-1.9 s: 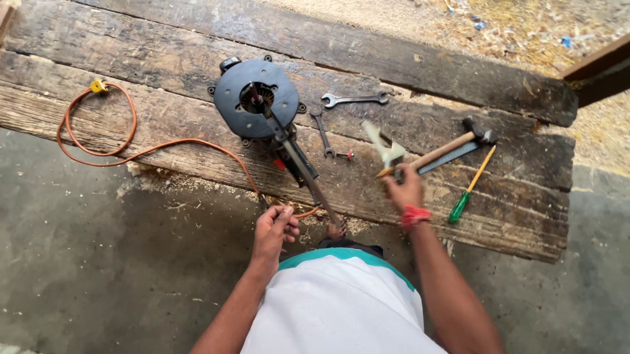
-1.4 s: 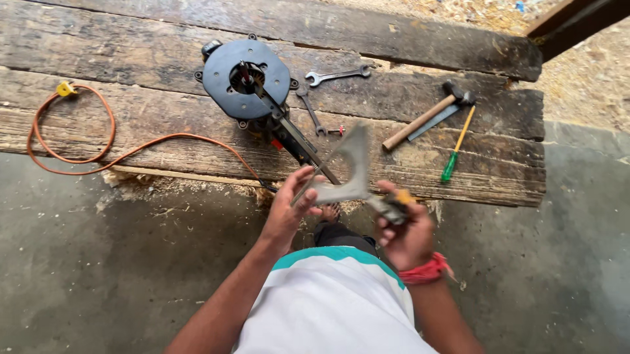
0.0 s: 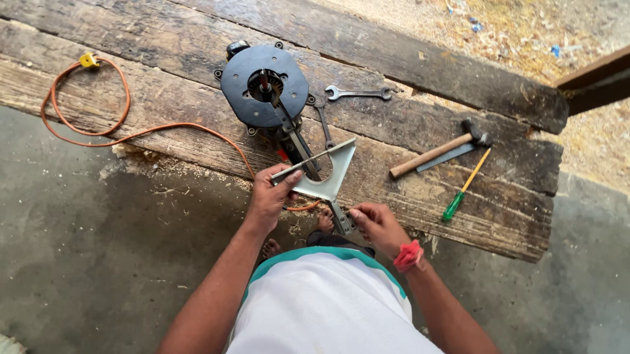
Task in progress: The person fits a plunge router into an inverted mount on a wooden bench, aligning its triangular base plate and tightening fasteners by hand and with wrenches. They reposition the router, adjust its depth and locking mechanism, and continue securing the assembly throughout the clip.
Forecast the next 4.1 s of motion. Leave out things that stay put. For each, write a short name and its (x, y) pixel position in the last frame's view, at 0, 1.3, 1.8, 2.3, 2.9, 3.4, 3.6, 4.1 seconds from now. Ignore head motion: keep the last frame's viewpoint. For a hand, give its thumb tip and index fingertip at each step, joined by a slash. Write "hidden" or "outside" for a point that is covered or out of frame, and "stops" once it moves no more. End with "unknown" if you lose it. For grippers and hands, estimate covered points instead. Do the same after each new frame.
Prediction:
black and yellow plunge router: (265, 90) (265, 90) (265, 90) (265, 90) (259, 89) (257, 82) stops
triangular metal edge guide: (325, 182) (321, 183) (321, 182) (320, 182) (337, 168) (334, 161) (333, 160) (330, 170)
left hand: (298, 173)/(299, 178) (292, 178)/(293, 181) (294, 176)/(296, 180) (215, 121)/(217, 121) (223, 59)/(218, 81) (223, 50)/(221, 69) (221, 52)/(223, 66) (218, 53)/(218, 72)
right hand: (354, 214)/(350, 221) (356, 213)/(355, 217) (352, 216)/(346, 197) (343, 225)/(336, 213) (426, 205)/(392, 199) (441, 195)/(409, 170) (478, 238)/(448, 204) (366, 178)/(375, 204)

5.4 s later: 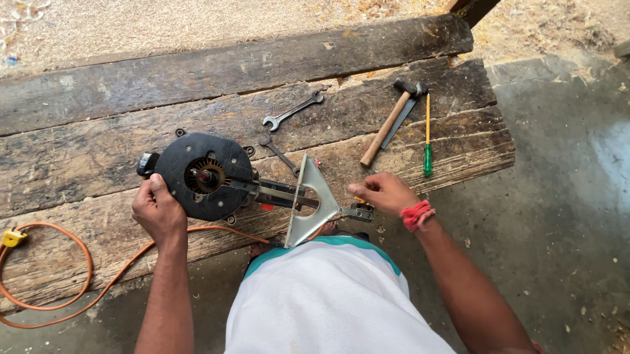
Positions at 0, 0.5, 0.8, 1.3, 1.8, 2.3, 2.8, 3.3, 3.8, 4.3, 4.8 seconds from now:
triangular metal edge guide: (318, 206) (318, 202) (318, 200) (319, 201) (320, 200) (320, 200) (304, 196) (289, 196) (244, 187) (222, 187) (208, 188)
left hand: (155, 174)/(166, 182) (154, 173)/(168, 193) (154, 171)/(168, 188) (154, 174)/(170, 188) (155, 174)/(170, 188) (156, 173)/(169, 188) (155, 175)/(164, 184) (144, 176)/(154, 182) (144, 182)/(150, 188) (145, 187)/(143, 191) (138, 184)/(136, 188)
right hand: (353, 190)/(359, 198) (362, 197)/(348, 196) (351, 189)/(360, 195) (368, 197)/(354, 192) (364, 196)/(352, 190) (413, 157)/(380, 158) (388, 158)/(353, 164) (333, 215)/(339, 180) (283, 207)/(296, 176) (261, 208)/(275, 176) (254, 212)/(266, 182)

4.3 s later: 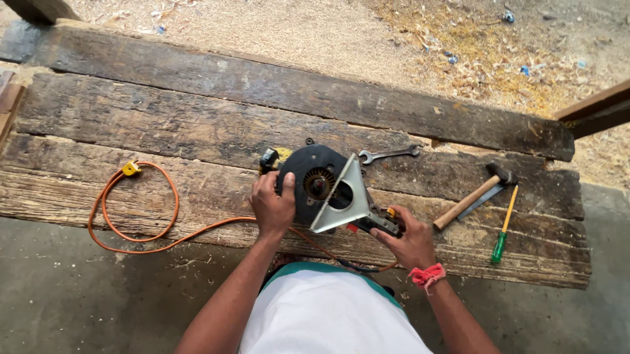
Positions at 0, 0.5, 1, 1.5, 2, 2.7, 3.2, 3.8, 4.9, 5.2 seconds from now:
triangular metal edge guide: (348, 200) (337, 196) (334, 194) (334, 196) (341, 200) (353, 206) stops
left hand: (292, 175)/(282, 177) (288, 171)/(279, 172) (287, 169)/(278, 170) (288, 160)/(281, 164) (270, 187)/(275, 183) (390, 270)/(394, 274) (388, 253)/(373, 254) (385, 251)/(372, 250) (389, 250)/(376, 250) (391, 248)/(381, 250)
right hand: (372, 231)/(390, 208) (364, 232)/(381, 209) (362, 232)/(378, 210) (360, 243)/(383, 213) (384, 272)/(374, 265) (400, 264)/(396, 268) (394, 235)/(387, 231) (392, 233)/(385, 237) (401, 246)/(394, 241) (391, 228)/(390, 233)

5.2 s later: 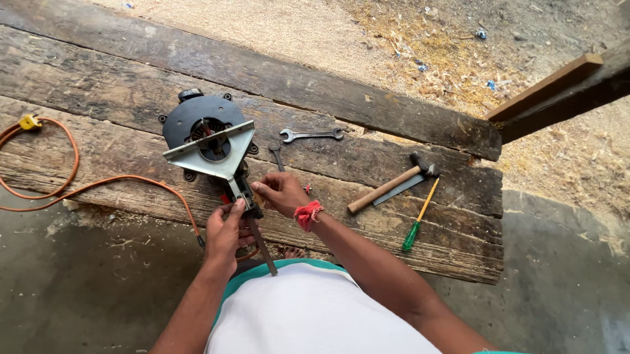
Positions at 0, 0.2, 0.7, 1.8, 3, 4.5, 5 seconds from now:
black and yellow plunge router: (208, 136) (208, 136) (208, 136) (208, 136) (211, 136) (207, 136) (191, 125)
triangular metal edge guide: (219, 158) (218, 157) (217, 157) (217, 157) (215, 152) (168, 134) (133, 92)
silver open-end wrench: (312, 135) (312, 135) (312, 135) (312, 135) (312, 135) (327, 156) (338, 161)
dark open-end wrench: (279, 158) (279, 158) (279, 158) (279, 158) (318, 161) (335, 169) (335, 169)
left hand: (241, 202)/(243, 207) (239, 201)/(241, 206) (236, 202)/(237, 207) (236, 200)/(238, 205) (231, 193)/(241, 201) (124, 167)/(103, 184) (78, 110)/(80, 132)
right hand: (255, 186)/(259, 193) (253, 184)/(256, 193) (253, 190)/(257, 205) (255, 189)/(261, 203) (335, 163)/(342, 151) (333, 172)/(338, 155) (196, 128)/(214, 103)

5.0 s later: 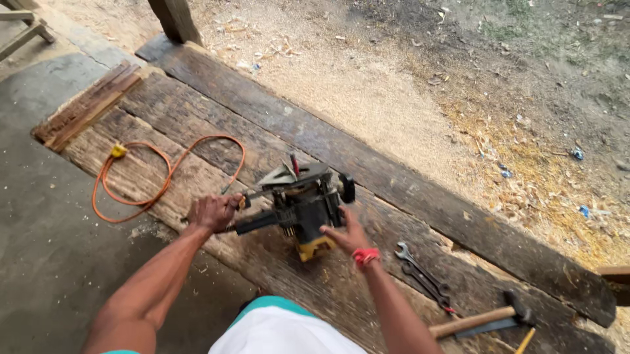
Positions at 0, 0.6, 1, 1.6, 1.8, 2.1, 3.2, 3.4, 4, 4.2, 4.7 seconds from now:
black and yellow plunge router: (307, 208) (296, 217) (290, 212) (286, 211) (290, 210) (304, 226) (372, 288) (368, 281) stops
triangular metal edge guide: (282, 180) (274, 191) (265, 189) (262, 187) (269, 183) (284, 210) (366, 313) stops
left hand: (243, 192)/(232, 204) (230, 205)/(220, 221) (228, 202)/(218, 218) (231, 196)/(219, 216) (235, 201)/(222, 217) (244, 243)/(231, 251) outside outside (350, 235)/(342, 249) (357, 233)/(347, 244) (352, 240)/(350, 236)
right hand: (325, 227)/(343, 205) (304, 240)/(328, 218) (306, 241)/(315, 236) (304, 246)/(321, 242) (300, 254)/(327, 240) (309, 279)/(338, 253) (360, 322)/(360, 314) (356, 319)/(357, 311) (362, 345)/(363, 329) (365, 342)/(351, 334) (371, 349)/(349, 332)

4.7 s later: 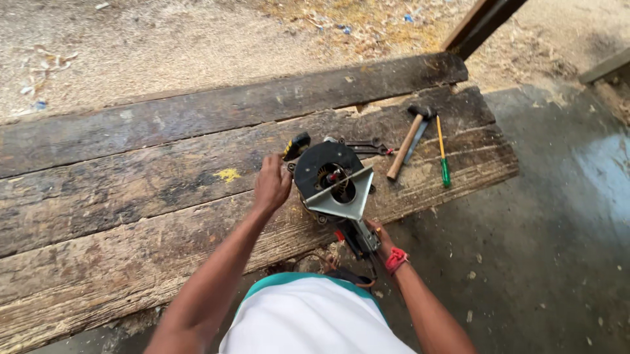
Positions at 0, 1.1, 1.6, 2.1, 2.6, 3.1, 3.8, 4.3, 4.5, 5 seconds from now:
black and yellow plunge router: (330, 180) (331, 183) (339, 181) (332, 179) (338, 177) (337, 180) (338, 184) (323, 175) (315, 175) (307, 186)
triangular metal edge guide: (348, 198) (345, 202) (349, 200) (343, 203) (349, 200) (347, 199) (347, 202) (335, 181) (322, 193) (318, 206)
silver open-end wrench: (360, 143) (360, 143) (360, 143) (345, 145) (354, 151) (376, 221) (363, 207) (349, 182) (339, 137) (358, 200)
left hand: (293, 163)/(288, 163) (300, 175)/(310, 180) (370, 243)/(386, 245) (366, 246)/(369, 246) (362, 233)/(374, 233) (359, 230)/(370, 232) (366, 234)/(376, 235) (368, 209)/(376, 213) (341, 230)/(351, 240) (341, 237)/(350, 237)
right hand: (370, 219)/(348, 226) (367, 219)/(358, 219) (395, 181)/(397, 183) (371, 135)/(370, 134) (379, 163)/(384, 157) (411, 239)/(408, 224) (399, 227)/(400, 213) (384, 188)/(391, 188) (381, 136)/(386, 134) (396, 212)/(395, 210)

